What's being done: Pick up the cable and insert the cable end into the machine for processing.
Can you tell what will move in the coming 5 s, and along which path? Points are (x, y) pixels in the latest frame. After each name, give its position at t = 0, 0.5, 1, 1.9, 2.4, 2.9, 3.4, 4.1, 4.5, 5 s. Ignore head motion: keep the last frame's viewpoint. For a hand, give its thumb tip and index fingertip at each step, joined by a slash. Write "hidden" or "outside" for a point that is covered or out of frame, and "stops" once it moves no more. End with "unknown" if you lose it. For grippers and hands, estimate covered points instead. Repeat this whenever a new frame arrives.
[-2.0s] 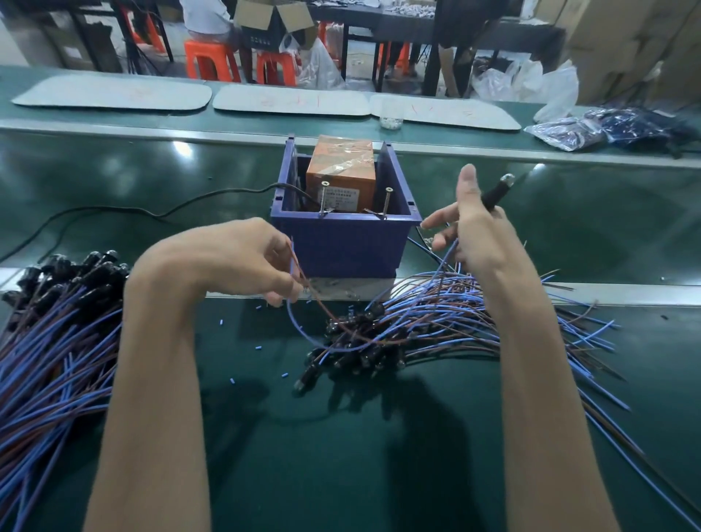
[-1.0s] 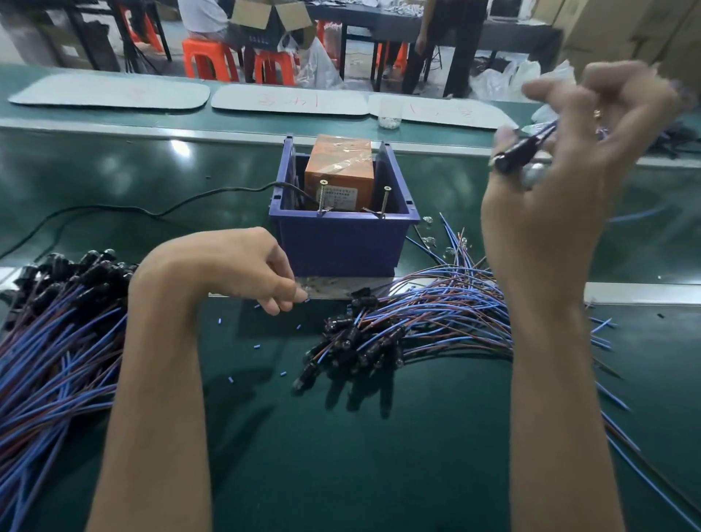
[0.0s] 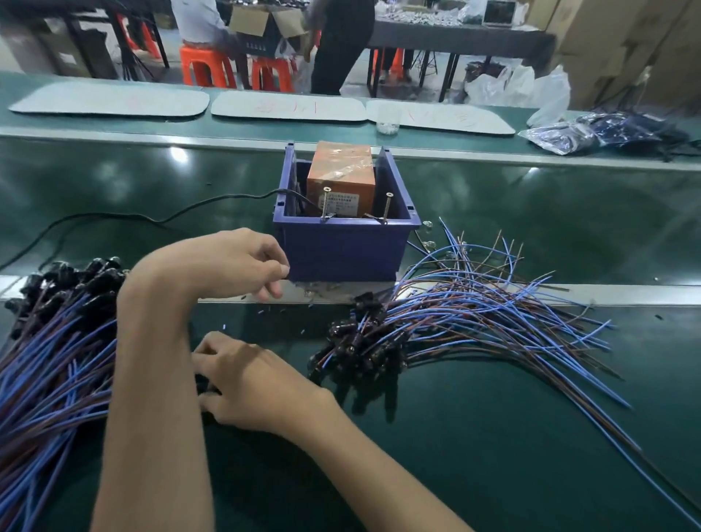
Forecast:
blue and brown cable with black bulb socket: hidden (188, 373) (191, 362) (351, 249) (402, 387) (396, 371) (388, 337) (375, 298) (378, 301) (372, 308)
left hand: (288, 265)/(293, 275) (272, 267)/(279, 276) (288, 260)/(289, 268) (285, 183)/(291, 167) (385, 341)/(401, 364) (373, 294)/(370, 269) (318, 258)/(345, 198) (294, 235)/(310, 220) (268, 239)/(297, 223) (272, 239)/(296, 225)
right hand: (196, 392)/(181, 364) (198, 395)/(198, 374) (197, 347)/(195, 351) (441, 153)/(398, 185) (369, 267)/(357, 283) (375, 245)/(364, 270) (412, 234)/(410, 199) (433, 233)/(417, 218) (421, 231)/(406, 218) (415, 229)/(397, 219)

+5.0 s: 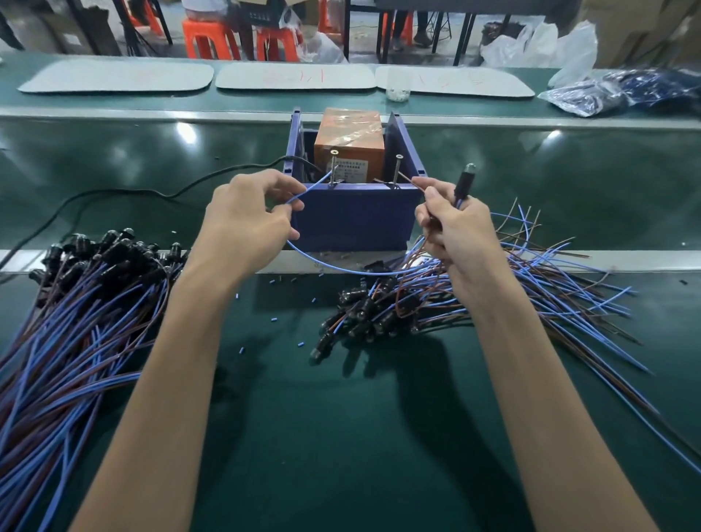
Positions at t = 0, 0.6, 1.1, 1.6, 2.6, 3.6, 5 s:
blue and brown cable with black bulb socket: (383, 274) (385, 282) (383, 285) (383, 283) (381, 286) (381, 291) (491, 149)
left hand: (281, 206)/(305, 191) (295, 204)/(315, 189) (300, 207)/(318, 191) (298, 209)/(319, 198) (298, 219)/(326, 209) (301, 222)/(328, 209) (200, 366)/(184, 344)
right hand: (427, 193)/(409, 183) (422, 200)/(403, 187) (422, 201)/(402, 185) (428, 200)/(404, 187) (430, 204)/(403, 189) (427, 205)/(405, 191) (491, 134)/(483, 120)

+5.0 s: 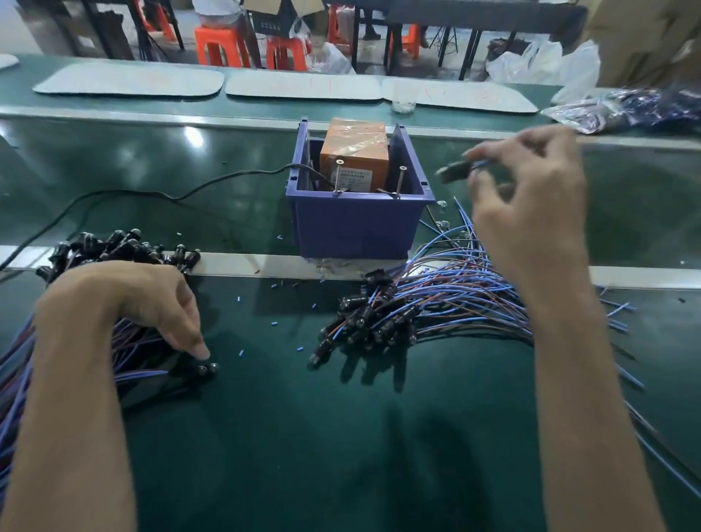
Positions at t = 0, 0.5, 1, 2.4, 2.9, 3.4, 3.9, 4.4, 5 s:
blue and brown cable with black bulb socket: (493, 165) (474, 262) hidden hidden hidden hidden hidden hidden hidden
blue and brown cable with black bulb socket: (134, 375) (134, 375) (165, 371) (361, 270) (383, 324) (380, 290) (396, 261) stops
left hand: (201, 367)/(185, 344) (230, 367)/(217, 330) (259, 299)/(239, 301) (311, 188)/(320, 174) (379, 229)/(365, 228) (333, 182)/(342, 146) (294, 188)/(318, 160) (282, 201)/(316, 176) (289, 200)/(314, 169)
right hand: (492, 150)/(485, 136) (394, 282)/(389, 271) (200, 363)/(211, 340) (423, 151)/(404, 157) (371, 197)/(370, 202) (419, 171)/(409, 166) (456, 173)/(443, 160) (449, 183)/(440, 176) (465, 193)/(445, 173)

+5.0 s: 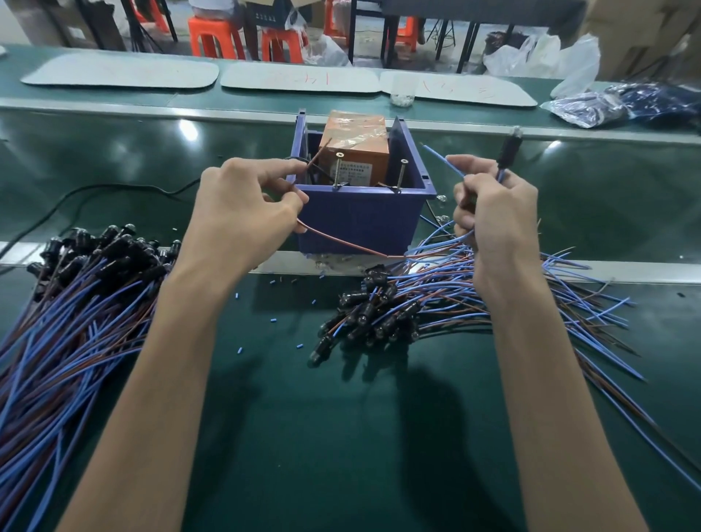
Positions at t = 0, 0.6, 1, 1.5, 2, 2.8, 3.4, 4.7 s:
blue and brown cable with black bulb socket: (400, 257) (392, 271) (392, 274) (393, 278) (393, 281) (391, 278) (392, 281) (395, 302)
left hand: (289, 194)/(314, 162) (286, 197)/(316, 172) (292, 201)/(318, 181) (297, 203)/(323, 183) (297, 205)/(323, 184) (288, 208)/(326, 191) (293, 208)/(330, 191) (321, 225)/(359, 213)
right hand: (467, 186)/(446, 166) (447, 181)/(428, 171) (443, 185)/(424, 176) (443, 189)/(424, 181) (446, 191)/(426, 183) (439, 192)/(422, 183) (439, 193)/(423, 184) (434, 196)/(414, 191)

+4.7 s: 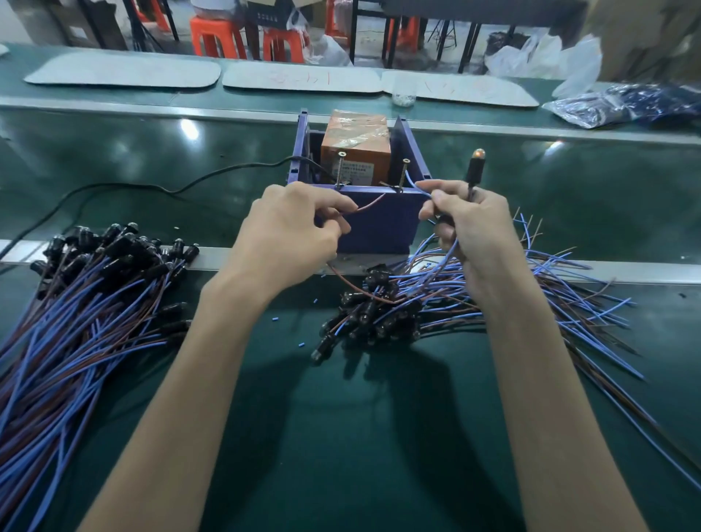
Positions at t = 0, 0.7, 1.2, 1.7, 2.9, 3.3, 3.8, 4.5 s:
blue and brown cable with black bulb socket: (396, 301) (401, 314) (467, 236) (563, 122) (471, 253) (473, 254) (476, 253) hidden
blue and brown cable with black bulb socket: (126, 350) (126, 350) (126, 350) (126, 350) (136, 349) (137, 353) (149, 352) (246, 317)
left hand: (322, 223)/(360, 211) (332, 234)/(347, 223) (329, 231)/(341, 221) (335, 236)/(343, 227) (190, 349)/(191, 325) (191, 353)/(192, 333) (195, 357)/(201, 342) (351, 247)/(350, 233)
right hand: (436, 194)/(416, 189) (496, 140)/(440, 192) unknown

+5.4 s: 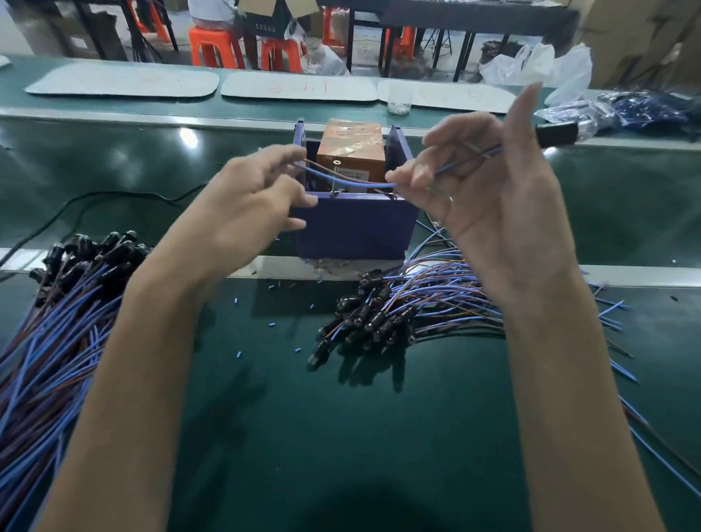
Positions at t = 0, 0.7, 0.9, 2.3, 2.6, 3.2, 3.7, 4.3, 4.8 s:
blue and brown cable with black bulb socket: (378, 185) (400, 322) (394, 318) (388, 289) (392, 281) (391, 275) (387, 287) (387, 303) (387, 300)
left hand: (298, 178)/(321, 150) (371, 249)/(394, 260) (351, 258)/(387, 265) (296, 223)/(271, 139) (278, 210)/(304, 175) (272, 203)/(303, 177) (289, 202)/(306, 178) (310, 212)/(330, 184) (304, 208)/(329, 188)
right hand: (509, 99)/(421, 153) (377, 195)/(367, 216) (375, 202)/(365, 209) (414, 192)/(402, 203) (428, 191)/(423, 181) (438, 207)/(423, 198) (437, 211)/(419, 197) (422, 213)/(405, 199) (420, 207)/(406, 201)

